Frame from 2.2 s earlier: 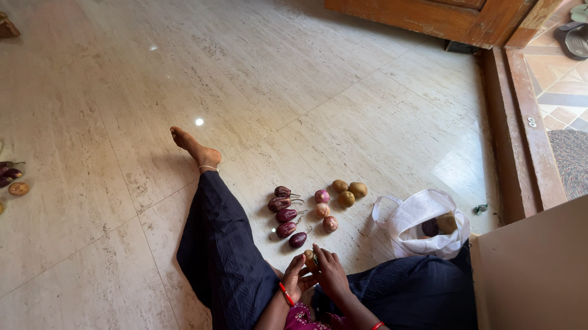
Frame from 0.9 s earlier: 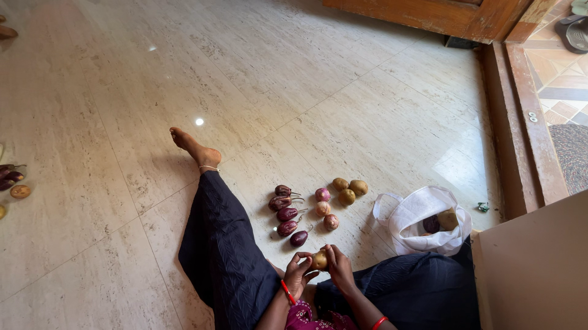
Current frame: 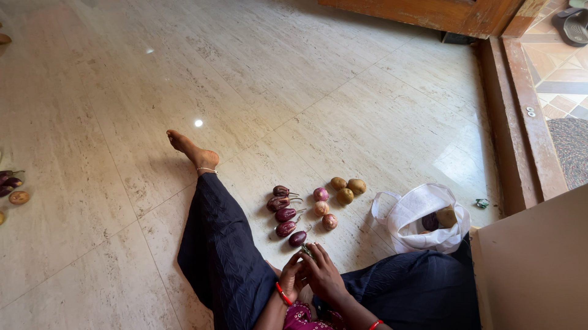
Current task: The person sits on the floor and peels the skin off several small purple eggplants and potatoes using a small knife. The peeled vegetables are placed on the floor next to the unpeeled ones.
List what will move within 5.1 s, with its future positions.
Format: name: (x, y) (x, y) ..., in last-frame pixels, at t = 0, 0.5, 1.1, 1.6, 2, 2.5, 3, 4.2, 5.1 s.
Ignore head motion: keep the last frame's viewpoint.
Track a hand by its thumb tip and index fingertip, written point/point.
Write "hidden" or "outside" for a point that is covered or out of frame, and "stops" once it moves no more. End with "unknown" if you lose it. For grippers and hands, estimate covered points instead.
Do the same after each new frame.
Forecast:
small green scrubbing scrap: (306, 250) (320, 258) (311, 247) (309, 248) (310, 255) (310, 266) hidden (316, 253) hidden
left hand: (304, 261)/(306, 249) (300, 257)/(316, 261) (306, 257)/(304, 252) (301, 257)/(300, 254) (300, 256)/(297, 249) (292, 255)/(306, 251) (303, 258)/(320, 258) (297, 258)/(298, 249) (291, 256)/(307, 254)
right hand: (307, 273)/(301, 252) (305, 274)/(309, 249) (314, 268)/(311, 246) (316, 276)/(309, 248) (312, 275)/(301, 251) (299, 280)/(300, 252) (325, 250)/(317, 254) (318, 261)/(316, 243) (301, 281)/(295, 254)

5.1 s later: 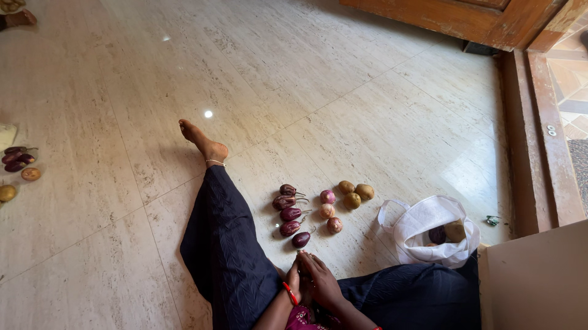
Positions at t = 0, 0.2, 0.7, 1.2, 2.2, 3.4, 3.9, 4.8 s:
yellow-brown potato: hidden hidden (309, 265) (317, 268) (314, 264) (311, 264) (322, 264) (321, 273)
small green scrubbing scrap: hidden hidden hidden hidden (311, 250) (317, 254) (319, 256) (324, 254)
left hand: (296, 253)/(312, 253) (294, 255)/(313, 252) (298, 252)/(314, 255) (304, 254)/(321, 260) (308, 258)/(316, 258) (301, 257)/(319, 261) (313, 257)/(322, 262) (316, 261)/(325, 274)
right hand: (305, 279)/(301, 252) (308, 284)/(292, 258) (305, 277)/(306, 250) (311, 277)/(313, 250) (317, 256)/(314, 248) (304, 276)/(316, 244) (319, 264)/(318, 250) (322, 252)/(318, 248)

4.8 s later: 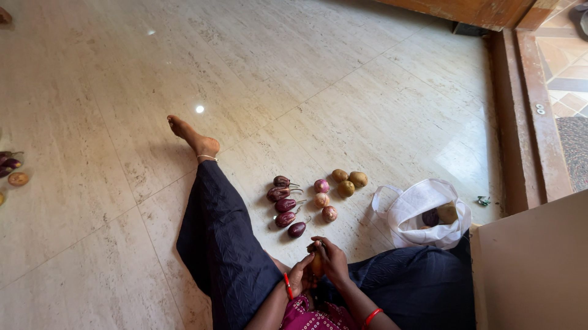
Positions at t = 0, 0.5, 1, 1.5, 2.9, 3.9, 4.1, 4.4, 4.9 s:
yellow-brown potato: (316, 263) (317, 259) (319, 256) (320, 252) (303, 249) (315, 256) (313, 257) (317, 256) (309, 254)
small green scrubbing scrap: (318, 245) (306, 237) (301, 239) (326, 243) (306, 242) (316, 249) (314, 248) (311, 246) (307, 243)
left hand: (311, 252)/(321, 264) (299, 243)/(315, 253) (295, 244)/(311, 242) (307, 248)/(314, 257) (309, 253)/(299, 236) (306, 249)/(323, 265) (305, 249)/(323, 268) (309, 254)/(325, 261) (308, 252)/(319, 253)
right hand: (316, 243)/(312, 239) (312, 256)/(307, 238) (305, 266)/(296, 241) (317, 242)/(315, 239) (306, 254)/(307, 240) (308, 256)/(311, 245) (314, 247)/(310, 248) (321, 235)/(315, 246) (313, 243)/(309, 241)

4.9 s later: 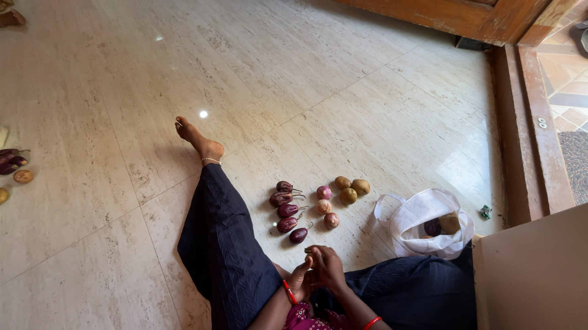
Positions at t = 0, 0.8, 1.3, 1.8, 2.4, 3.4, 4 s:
left hand: (309, 259)/(320, 260) (293, 251)/(323, 262) (306, 265)/(325, 276) (317, 279)/(314, 256) (302, 255)/(300, 248) (315, 261)/(314, 248) (314, 261)/(321, 255)
right hand: (314, 250)/(310, 249) (303, 270)/(309, 248) (324, 253)/(324, 259) (314, 259)/(315, 255) (311, 267)/(305, 248) (328, 244)/(317, 248) (320, 248)/(317, 245)

